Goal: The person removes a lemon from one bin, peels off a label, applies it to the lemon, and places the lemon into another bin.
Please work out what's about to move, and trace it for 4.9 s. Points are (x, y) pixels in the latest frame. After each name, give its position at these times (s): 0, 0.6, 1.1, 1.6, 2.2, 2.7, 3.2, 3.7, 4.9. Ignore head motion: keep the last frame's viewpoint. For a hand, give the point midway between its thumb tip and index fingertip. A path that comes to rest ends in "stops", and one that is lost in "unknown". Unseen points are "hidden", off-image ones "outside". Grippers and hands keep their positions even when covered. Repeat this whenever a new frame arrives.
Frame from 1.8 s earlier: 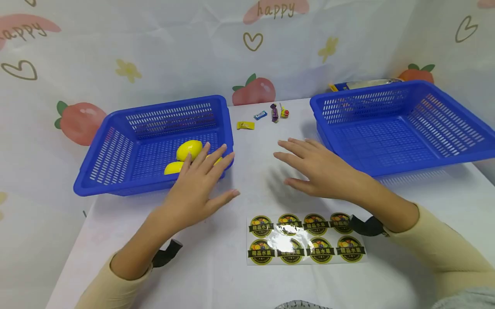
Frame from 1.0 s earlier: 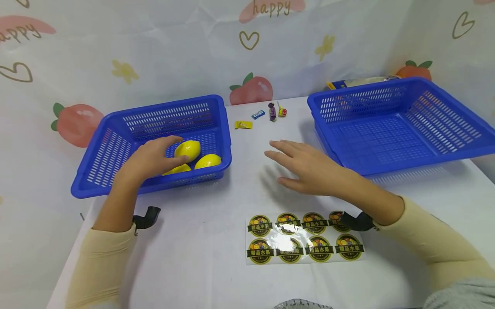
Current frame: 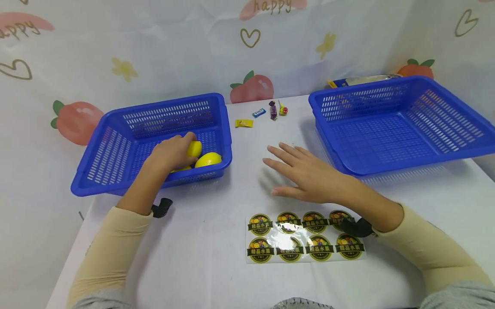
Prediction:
yellow lemon: (190, 150) (191, 133) (212, 133) (254, 165) (264, 180) (263, 174) (266, 171) stops
left hand: (193, 150) (193, 131) (213, 137) (259, 172) (266, 187) (264, 182) (267, 179) (270, 178) (259, 214)

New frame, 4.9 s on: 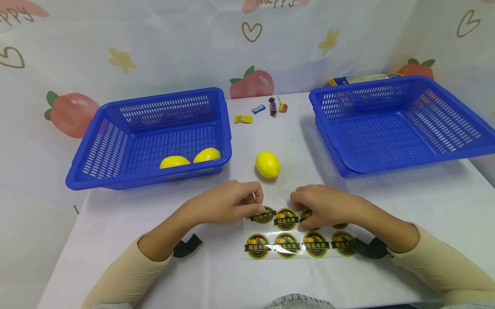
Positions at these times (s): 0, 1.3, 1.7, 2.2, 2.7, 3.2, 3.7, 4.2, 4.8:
round black and gold fruit label: (262, 215) (265, 167) (263, 162) (264, 161) (263, 163) (266, 164) stops
left hand: (258, 211) (259, 165) (257, 159) (257, 157) (257, 158) (259, 158) stops
right hand: (299, 223) (290, 201) (282, 176) (269, 164) (265, 168) stops

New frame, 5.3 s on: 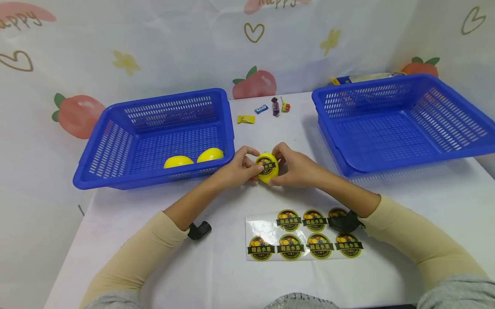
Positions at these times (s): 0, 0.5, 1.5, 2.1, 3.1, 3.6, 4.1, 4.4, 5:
yellow lemon: (267, 168) (270, 171) (269, 171) (269, 173) (269, 172) (275, 171) (291, 157) (311, 140) (344, 98)
round black and gold fruit label: (266, 166) (271, 168) (269, 167) (270, 170) (271, 169) (277, 167) (293, 153) (314, 134) (349, 93)
left hand: (259, 162) (265, 166) (262, 165) (259, 167) (257, 173) (259, 171) (261, 176) (250, 171) (236, 164)
right hand: (270, 170) (270, 176) (274, 165) (276, 167) (266, 175) (273, 173) (289, 160) (308, 143) (342, 100)

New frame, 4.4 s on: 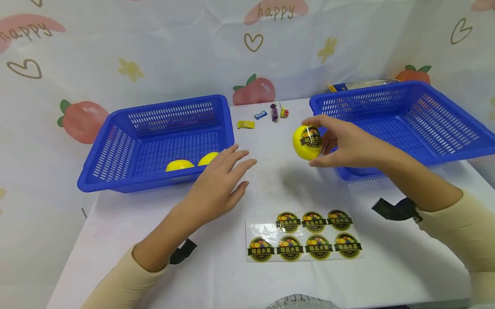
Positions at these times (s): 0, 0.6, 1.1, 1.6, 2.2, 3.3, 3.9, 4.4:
yellow lemon: (308, 142) (339, 102) (348, 98) (337, 110) (333, 120) (332, 124) stops
round black and gold fruit label: (311, 137) (344, 98) (351, 93) (337, 105) (331, 115) (331, 120) stops
left hand: (249, 173) (237, 166) stops
right hand: (305, 146) (337, 105) (346, 98) (335, 112) (327, 124) stops

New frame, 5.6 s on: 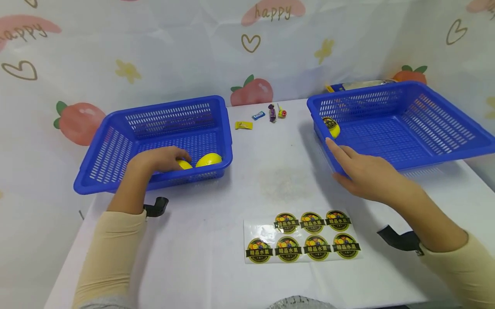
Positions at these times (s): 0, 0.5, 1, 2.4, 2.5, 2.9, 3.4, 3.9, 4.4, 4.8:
yellow lemon: (179, 166) (181, 164) (182, 158) (232, 145) (241, 150) (266, 179) (273, 190) (265, 182) (262, 180) (261, 179)
left hand: (186, 168) (190, 170) (191, 160) (242, 145) (249, 151) (274, 180) (280, 193) (272, 186) (268, 185) (268, 183)

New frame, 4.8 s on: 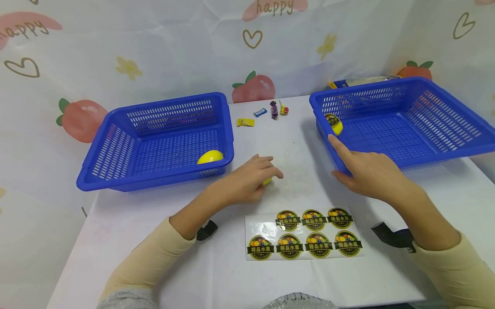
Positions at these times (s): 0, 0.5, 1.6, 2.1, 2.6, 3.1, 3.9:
round black and gold fruit label: (288, 221) (288, 221) (288, 223) (289, 224) (269, 193) (258, 173) (265, 177)
left hand: (270, 181) (276, 204) (281, 224) (279, 225) (259, 194) (249, 174) (255, 176)
right hand: (331, 158) (319, 167) (305, 222) (304, 222) (302, 213) (270, 169) (263, 178)

